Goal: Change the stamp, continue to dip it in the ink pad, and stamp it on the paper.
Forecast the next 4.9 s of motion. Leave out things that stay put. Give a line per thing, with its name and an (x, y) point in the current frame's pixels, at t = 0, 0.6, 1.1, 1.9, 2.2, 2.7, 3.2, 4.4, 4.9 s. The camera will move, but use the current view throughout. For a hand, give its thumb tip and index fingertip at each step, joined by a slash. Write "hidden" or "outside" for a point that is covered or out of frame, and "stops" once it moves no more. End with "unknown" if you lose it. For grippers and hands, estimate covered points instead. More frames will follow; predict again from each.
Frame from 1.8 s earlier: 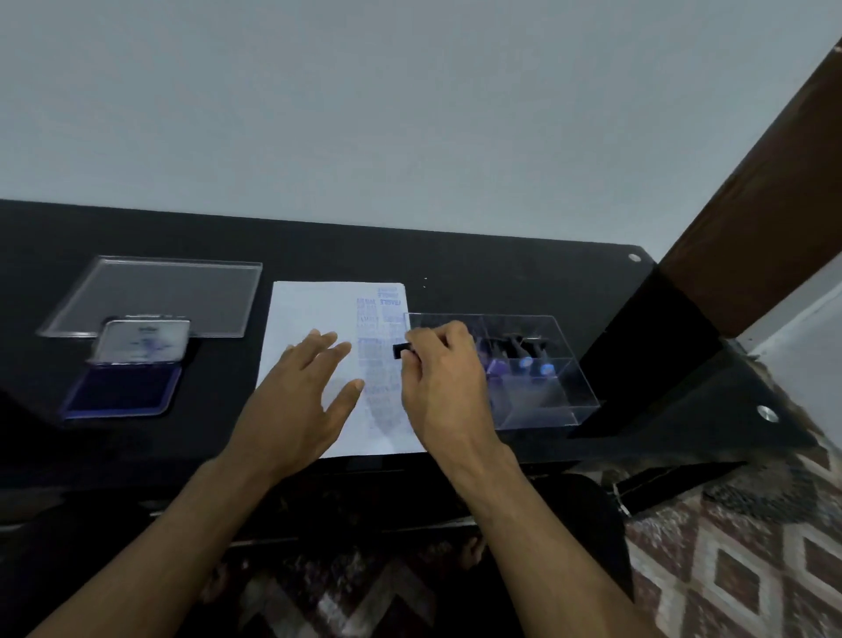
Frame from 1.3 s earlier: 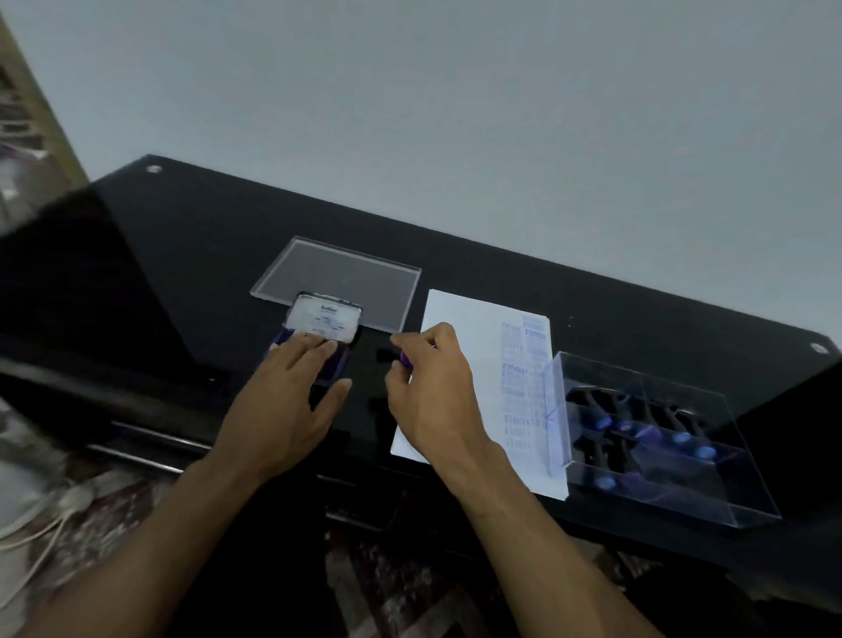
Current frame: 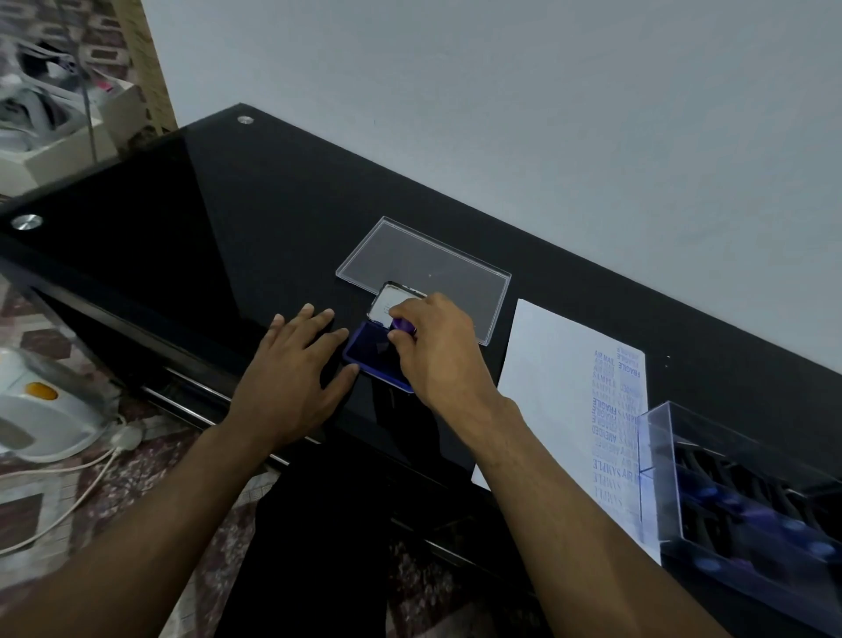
black rubber stamp with purple knob: (399, 334) (393, 337) (394, 335) (395, 338) (395, 338) (408, 334) (533, 363) (634, 334) (628, 334)
left hand: (354, 365)/(341, 332) (353, 366)/(340, 333) (354, 366)/(341, 332) (353, 367)/(340, 334) (354, 366)/(341, 332) (360, 361)/(343, 315) (474, 368)/(459, 322) (579, 344)/(571, 321) (579, 346)/(567, 324)
right hand: (391, 327)/(390, 314) (387, 330)/(386, 315) (388, 326)/(385, 313) (389, 330)/(386, 316) (388, 333)/(389, 318) (406, 327)/(403, 308) (534, 360)/(531, 335) (639, 326)/(640, 308) (631, 326)/(632, 309)

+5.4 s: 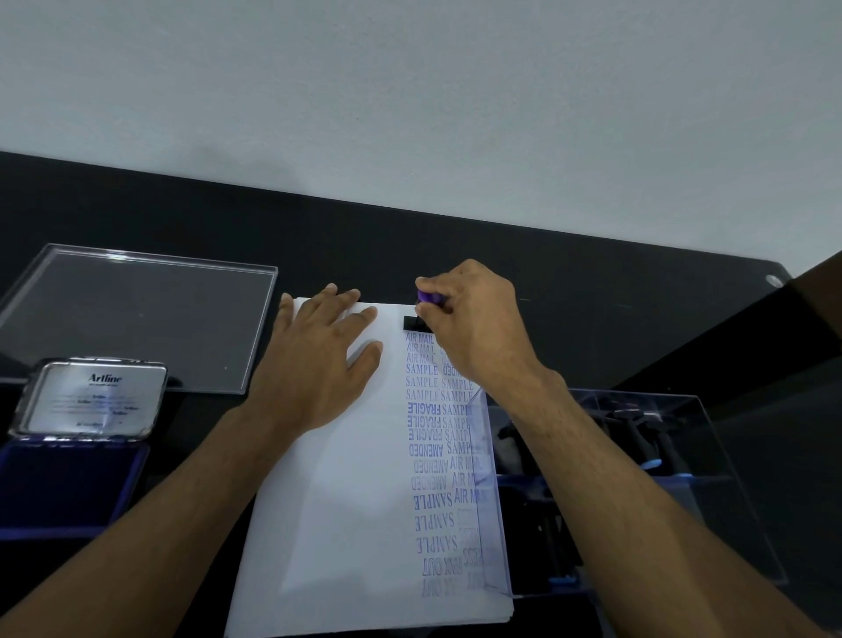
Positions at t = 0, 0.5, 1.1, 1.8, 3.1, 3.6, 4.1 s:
black rubber stamp with purple knob: (424, 310) (422, 312) (423, 312) (422, 312) (473, 304) (447, 303) (213, 381)
left hand: (376, 341)/(368, 309) (376, 339)/(369, 306) (375, 339)/(368, 307) (375, 339)/(368, 306) (373, 340)/(369, 306) (357, 342)/(350, 304) (127, 456)/(119, 389)
right hand: (422, 301)/(422, 275) (418, 303)/(420, 281) (419, 302)/(419, 278) (420, 301)/(420, 277) (491, 293)/(494, 279) (465, 294)/(464, 269) (209, 366)/(213, 331)

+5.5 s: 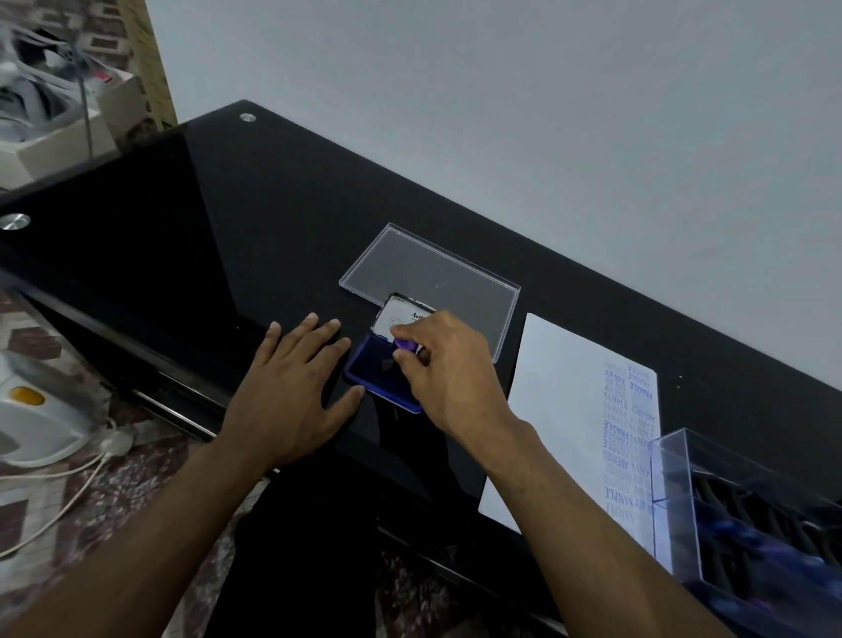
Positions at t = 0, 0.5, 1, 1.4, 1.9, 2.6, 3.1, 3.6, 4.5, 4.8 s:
black rubber stamp with purple knob: (400, 353) (401, 353) (400, 354) (401, 353) (454, 353) (652, 384) (672, 358) (653, 346) (633, 351) (632, 350)
left hand: (361, 385)/(345, 339) (362, 383)/(344, 338) (362, 383)/(344, 338) (361, 384)/(344, 339) (387, 374)/(367, 320) (573, 395)/(559, 342) (617, 368)/(601, 327) (595, 364)/(579, 339) stops
right hand: (398, 347)/(393, 322) (400, 344)/(394, 319) (400, 347)/(394, 321) (401, 347)/(395, 322) (458, 349)/(457, 323) (657, 385)/(665, 360) (678, 353)/(686, 330) (656, 339)/(661, 320) (635, 342)/(639, 325) (634, 341)/(638, 325)

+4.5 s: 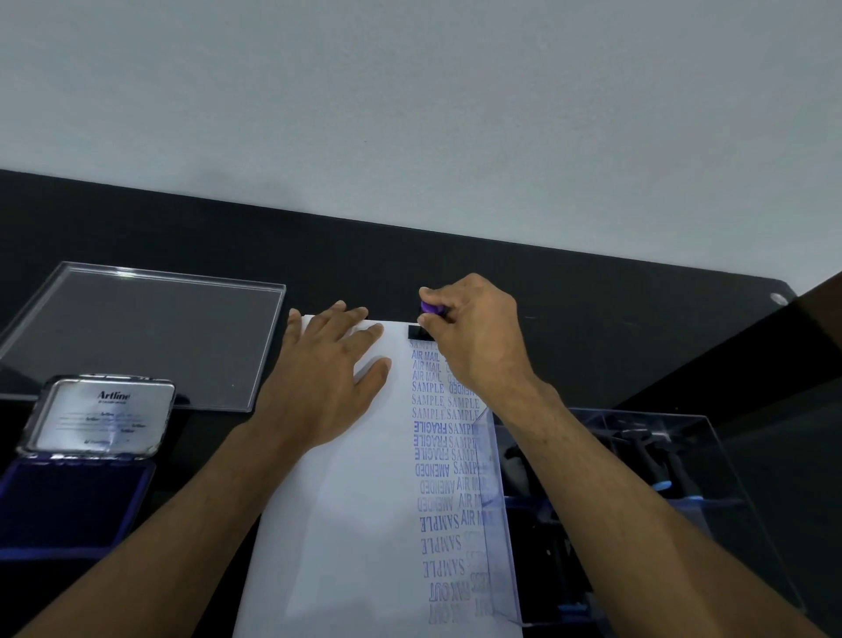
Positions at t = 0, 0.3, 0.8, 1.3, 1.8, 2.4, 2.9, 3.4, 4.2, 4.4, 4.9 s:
black rubber stamp with purple knob: (428, 321) (427, 320) (427, 322) (426, 321) (427, 322) (444, 310) (477, 320) (472, 320) (220, 416) (109, 467) outside
left hand: (388, 357)/(375, 324) (387, 357)/(376, 325) (387, 356)/(376, 326) (388, 357)/(375, 325) (387, 357)/(375, 326) (386, 356)/(377, 325) (386, 357)/(377, 325) (388, 357)/(378, 321) (123, 476)/(103, 408) (4, 546)/(0, 452) outside
right hand: (424, 312)/(428, 286) (422, 310)/(426, 287) (423, 313)/(426, 287) (424, 310)/(427, 285) (423, 313)/(426, 287) (445, 299)/(449, 275) (484, 310)/(492, 293) (482, 311)/(488, 293) (225, 406)/(224, 376) (116, 461)/(103, 427) outside

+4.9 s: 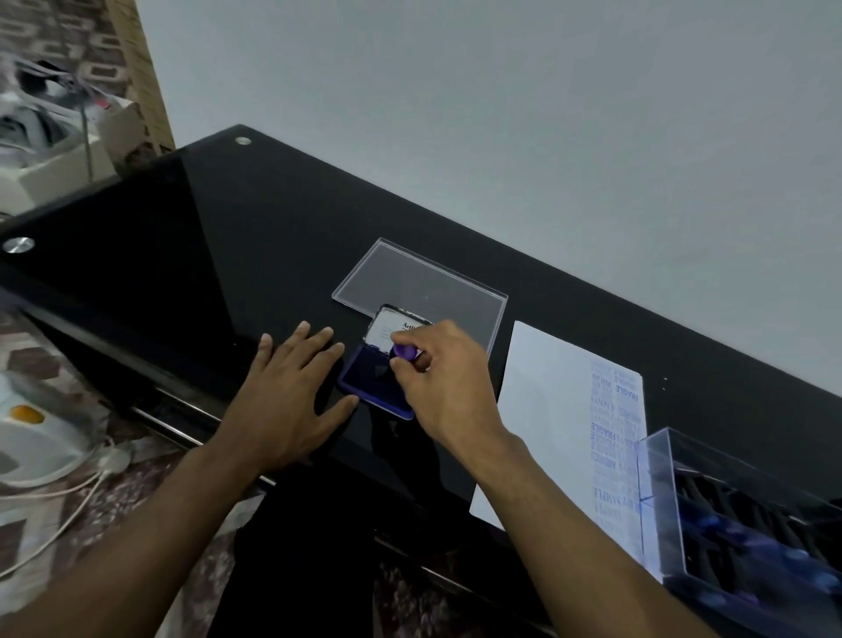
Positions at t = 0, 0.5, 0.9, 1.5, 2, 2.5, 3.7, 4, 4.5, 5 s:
black rubber stamp with purple knob: (397, 360) (392, 364) (392, 366) (393, 364) (391, 365) (394, 363) (632, 358) (621, 340) (603, 337) (597, 338)
left hand: (354, 395)/(339, 341) (354, 393)/(338, 349) (354, 392)/(339, 348) (355, 393)/(338, 349) (353, 393)/(338, 349) (354, 394)/(338, 348) (559, 364)/(551, 331) (561, 356)/(555, 326) (565, 360)/(547, 332) (563, 361)/(543, 333)
right hand: (399, 355)/(395, 331) (392, 358)/(388, 334) (389, 363)/(388, 337) (389, 361)/(387, 336) (390, 363)/(388, 339) (390, 362)/(388, 340) (634, 353)/(640, 335) (622, 335)/(627, 317) (603, 329)/(608, 311) (598, 330)/(602, 312)

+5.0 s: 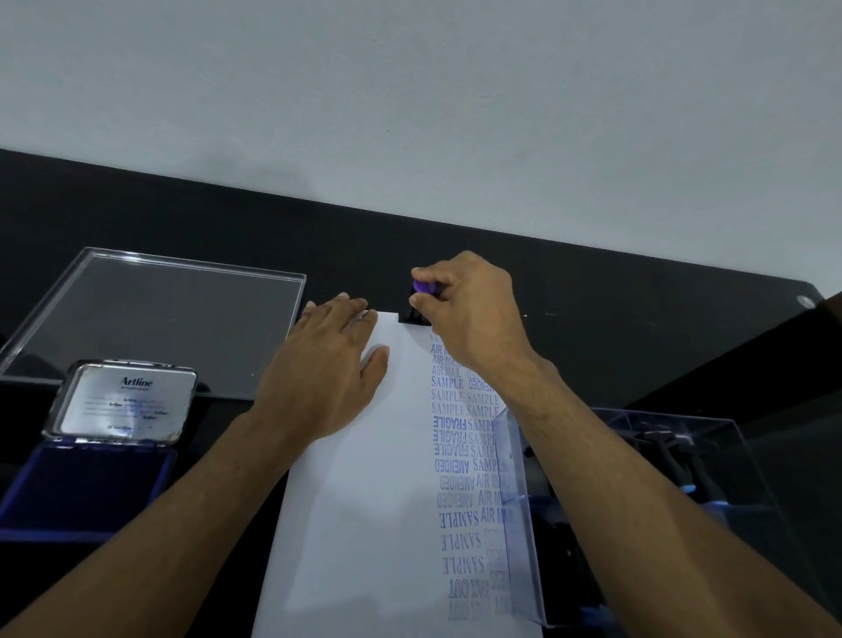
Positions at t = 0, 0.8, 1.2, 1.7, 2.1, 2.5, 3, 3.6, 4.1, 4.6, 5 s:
black rubber stamp with purple knob: (420, 303) (413, 306) (413, 306) (414, 307) (414, 306) (413, 307) (412, 306) (470, 300) (464, 316) (591, 396) (782, 533)
left hand: (384, 347)/(365, 311) (382, 348)/(364, 315) (384, 347)/(365, 313) (384, 347)/(365, 314) (382, 349)/(364, 317) (381, 349)/(363, 317) (383, 347)/(366, 314) (382, 346)/(368, 310) (382, 347)/(369, 313) (501, 432)/(475, 369) (641, 534)/(621, 464)
right hand: (415, 293)/(418, 265) (406, 297)/(410, 273) (406, 298)/(409, 275) (408, 297)/(408, 277) (407, 296)/(407, 279) (406, 297)/(407, 281) (407, 295)/(408, 280) (476, 286)/(483, 270) (474, 300)/(481, 285) (598, 379)/(611, 363) (786, 519)/(798, 501)

